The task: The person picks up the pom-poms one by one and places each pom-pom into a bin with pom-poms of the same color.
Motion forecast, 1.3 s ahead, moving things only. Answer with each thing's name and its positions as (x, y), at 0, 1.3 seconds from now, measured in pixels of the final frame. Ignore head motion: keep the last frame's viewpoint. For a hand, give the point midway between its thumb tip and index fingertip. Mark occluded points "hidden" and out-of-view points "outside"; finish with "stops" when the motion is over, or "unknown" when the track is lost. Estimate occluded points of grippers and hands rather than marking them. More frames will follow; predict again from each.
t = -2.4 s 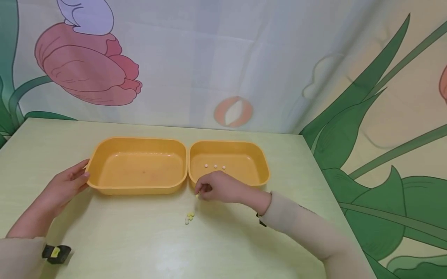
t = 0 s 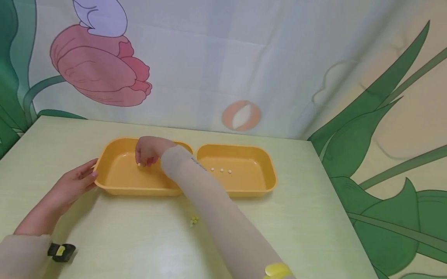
yellow pom-pom: (139, 164) (137, 173)

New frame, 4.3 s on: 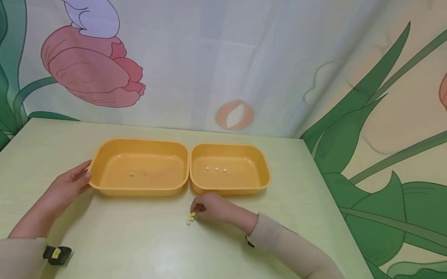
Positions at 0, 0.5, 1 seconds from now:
yellow pom-pom: (193, 214) (192, 204) hidden
right hand: (196, 210) (195, 200) unknown

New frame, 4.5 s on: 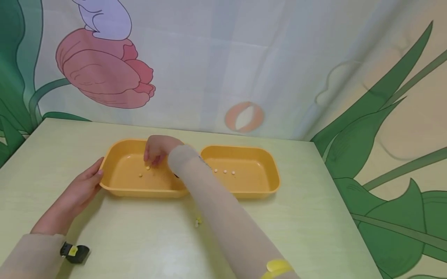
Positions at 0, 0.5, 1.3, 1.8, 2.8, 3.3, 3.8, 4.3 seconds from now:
yellow pom-pom: (200, 222) (200, 222) (200, 222) (200, 222) (200, 222) (200, 219) (200, 208) (192, 175)
right hand: (155, 161) (152, 149) (189, 184) (203, 209) (204, 217) (203, 215) (203, 203) (195, 174)

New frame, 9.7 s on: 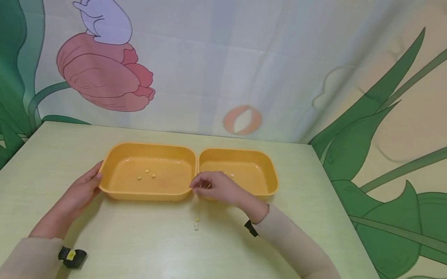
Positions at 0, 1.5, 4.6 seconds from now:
yellow pom-pom: (197, 219) (198, 219) (153, 151)
right hand: (195, 187) (201, 213) (159, 151)

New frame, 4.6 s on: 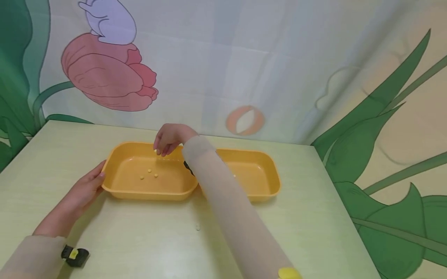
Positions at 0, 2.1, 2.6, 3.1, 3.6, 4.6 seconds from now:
yellow pom-pom: (156, 151) (163, 176) stops
right hand: (162, 151) (166, 161) (168, 152) (193, 174) (206, 201) (200, 217)

